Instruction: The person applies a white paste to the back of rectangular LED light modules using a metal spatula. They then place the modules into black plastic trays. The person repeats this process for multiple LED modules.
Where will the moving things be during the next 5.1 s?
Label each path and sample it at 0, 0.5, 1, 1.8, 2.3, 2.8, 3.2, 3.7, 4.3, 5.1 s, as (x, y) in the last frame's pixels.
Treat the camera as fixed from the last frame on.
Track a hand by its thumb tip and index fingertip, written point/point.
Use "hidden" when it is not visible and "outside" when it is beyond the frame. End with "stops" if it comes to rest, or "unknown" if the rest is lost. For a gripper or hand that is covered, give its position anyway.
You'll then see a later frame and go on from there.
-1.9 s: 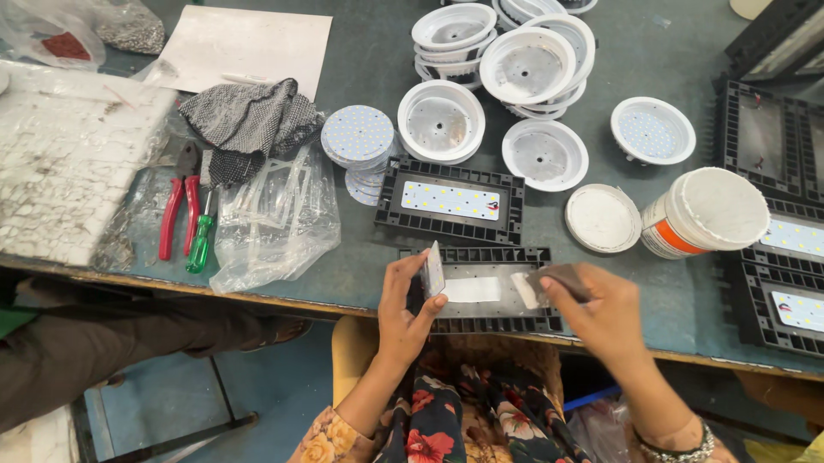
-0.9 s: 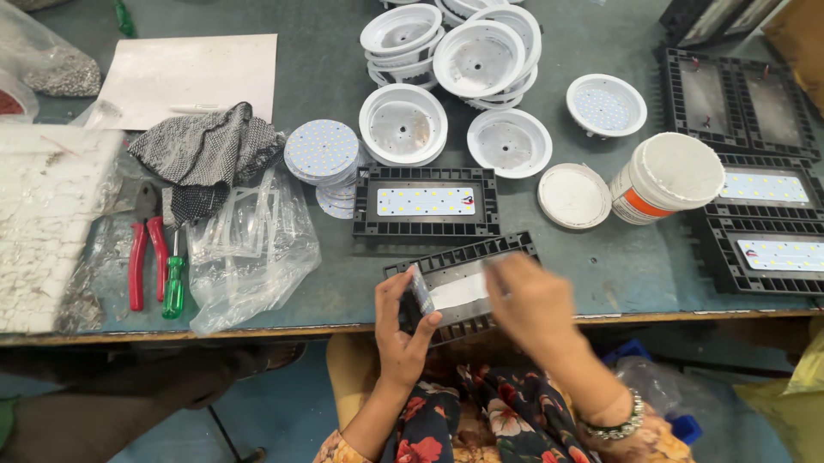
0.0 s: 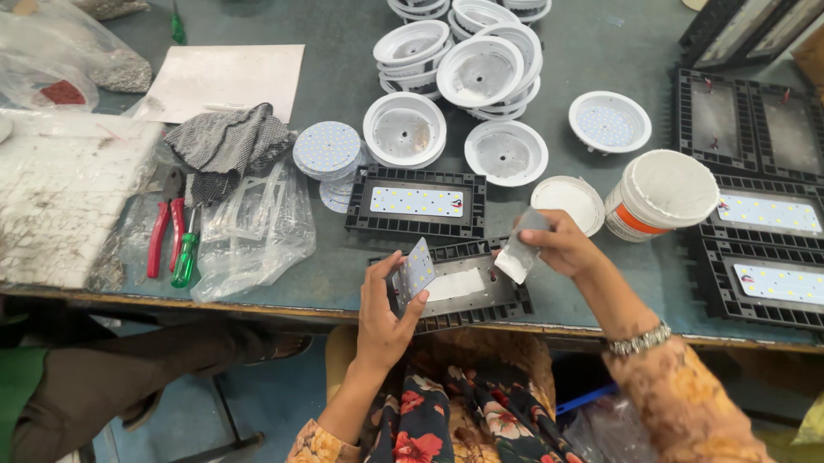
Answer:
metal spatula: (523, 246) (508, 253) (508, 245) (429, 273) (432, 271) (411, 270) (411, 269) (402, 277) (416, 270) (413, 281)
rectangular LED module: (417, 270) (405, 270) (400, 273) (389, 273) stops
black plastic tray: (451, 286) (454, 286) (455, 282) (460, 264) stops
left hand: (424, 291)/(397, 255) (418, 292)/(389, 255) (415, 296)/(393, 250) (400, 297)/(385, 255) (397, 296)/(386, 252) (397, 296)/(384, 248) (396, 297)/(384, 249) (392, 296)/(383, 254) (398, 293)/(380, 252) (392, 293)/(376, 249)
right hand: (523, 232)/(514, 225) (505, 249)/(495, 253) (520, 237)/(509, 229) (432, 270)/(433, 273) (439, 277)/(438, 261) (423, 281)/(419, 262) (423, 281)/(420, 265) (412, 292)/(408, 276) (424, 279)/(422, 263) (433, 293)/(430, 280)

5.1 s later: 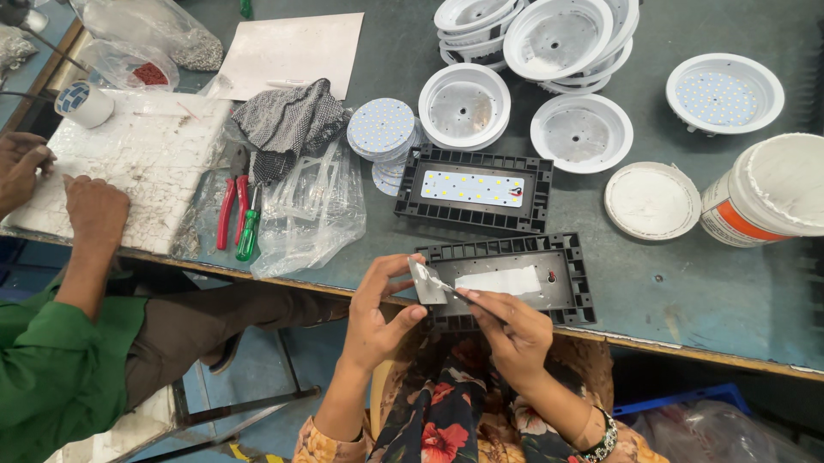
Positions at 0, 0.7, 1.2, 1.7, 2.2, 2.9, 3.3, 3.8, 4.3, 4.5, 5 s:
metal spatula: (455, 292) (447, 316) (459, 292) (444, 291) (468, 290) (462, 304) (466, 295) (449, 306) (468, 286) (454, 287) (467, 285)
rectangular LED module: (429, 282) (425, 286) (423, 286) (419, 287) (415, 288) (412, 293) (417, 294) stops
left hand: (429, 307)/(416, 256) (425, 305)/(402, 257) (422, 304)/(396, 259) (420, 307)/(393, 262) (413, 309)/(384, 266) (411, 312)/(380, 270) (416, 315)/(386, 272) (419, 315)/(388, 273) (414, 315)/(385, 266) stops
right hand: (476, 307)/(473, 293) (459, 332)/(452, 313) (477, 306)/(474, 292) (459, 306)/(450, 289) (474, 296)/(466, 280) (478, 315)/(468, 299) (473, 301)/(468, 286) (446, 311)/(439, 295) (475, 291)/(460, 273) (470, 296)/(445, 277) (477, 289)/(462, 276)

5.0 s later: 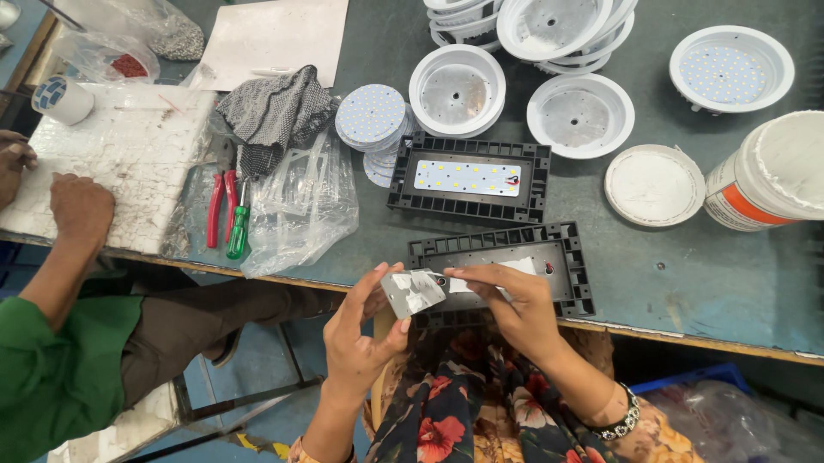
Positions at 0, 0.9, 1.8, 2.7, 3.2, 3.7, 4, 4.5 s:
metal spatula: (463, 280) (452, 286) (443, 305) (450, 338) (450, 288) (459, 295) (447, 286) (468, 291)
right hand: (475, 284)/(458, 271) (469, 291)/(448, 276) (468, 310)/(448, 298) (458, 343)/(448, 329) (468, 293)/(448, 279) (490, 305)/(472, 290) (472, 296)/(447, 280) (471, 297)/(459, 278)

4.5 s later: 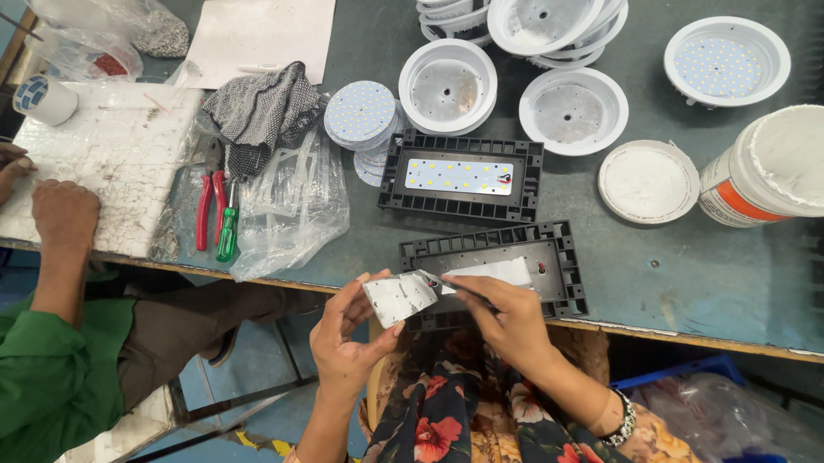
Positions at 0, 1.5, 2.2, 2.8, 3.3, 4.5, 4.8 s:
metal spatula: (461, 289) (541, 252) (595, 243) (614, 259) (619, 254) (678, 272) (663, 266)
rectangular LED module: (399, 296) (416, 290) (518, 291) (510, 285) (490, 284) (497, 278) (496, 276)
left hand: (403, 326)/(365, 277) (424, 311)/(392, 261) (525, 315)/(541, 261) (524, 307)/(534, 258) (520, 304)/(528, 261) (497, 281)/(502, 250) (489, 296)/(508, 275)
right hand: (464, 295)/(452, 276) (546, 252)/(545, 238) (620, 241)/(610, 237) (636, 255)/(623, 248) (638, 253)/(630, 247) (695, 270)/(682, 265) (682, 264)/(669, 264)

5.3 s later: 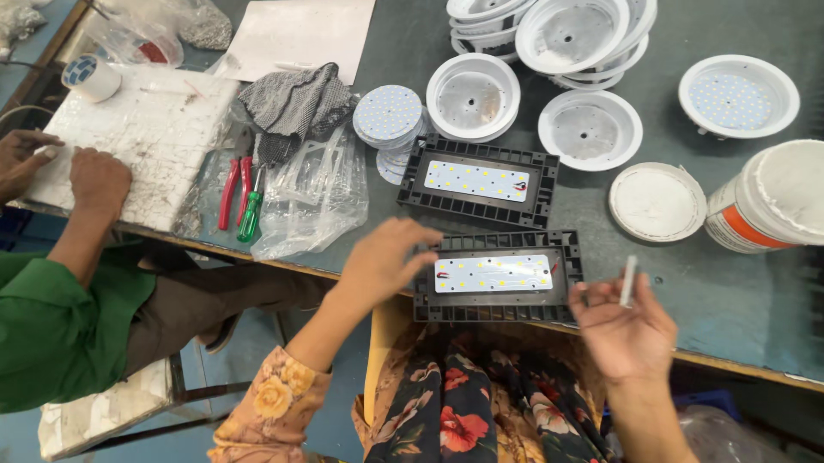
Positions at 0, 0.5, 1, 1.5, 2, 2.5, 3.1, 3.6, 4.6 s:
metal spatula: (630, 282) (501, 259) (498, 269) (574, 302) (703, 359) outside outside outside outside
left hand: (437, 261)/(438, 243) (443, 291)/(438, 271) (444, 296)/(441, 274) (462, 290)/(457, 263) (521, 327)/(524, 296) outside/(793, 299) outside/(791, 293) (820, 451)/outside (815, 427)/outside
right hand: (647, 276)/(635, 276) (518, 247)/(511, 245) (517, 259)/(511, 253) (601, 292)/(592, 283) (745, 370)/(733, 360) outside outside outside outside

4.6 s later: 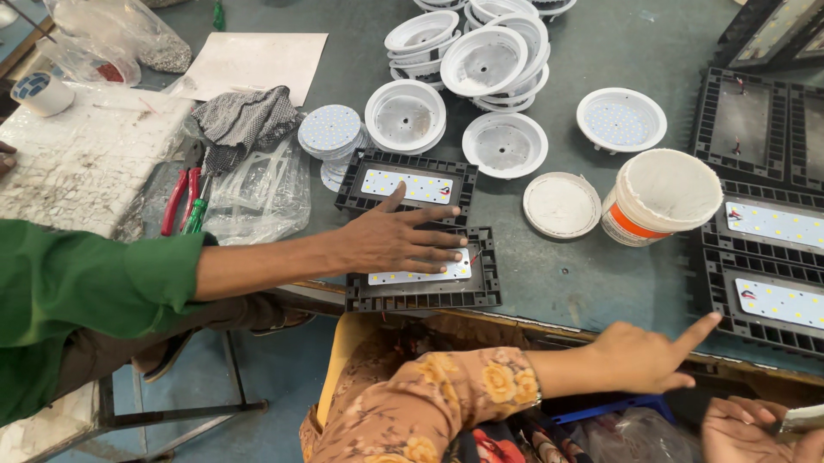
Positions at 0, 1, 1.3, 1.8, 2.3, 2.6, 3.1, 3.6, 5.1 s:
metal spatula: (801, 419) (662, 307) (645, 301) (752, 321) (587, 273) (580, 276) (579, 279) (532, 307) (479, 309)
left hand: (688, 387)/(713, 317) (443, 306)/(446, 262) (439, 310)/(440, 265) (434, 264)/(431, 237) (435, 205)/(443, 180) (434, 202)/(442, 179) (451, 246)/(453, 218) (447, 282)/(448, 252) (448, 279)/(445, 240)
right hand: (819, 436)/(791, 424) (680, 315)/(669, 314) (666, 306)/(652, 308) (767, 332)/(745, 339) (605, 275)/(596, 269) (599, 276)/(587, 271) (597, 280)/(588, 277) (557, 295)/(539, 291) (499, 294)/(479, 290)

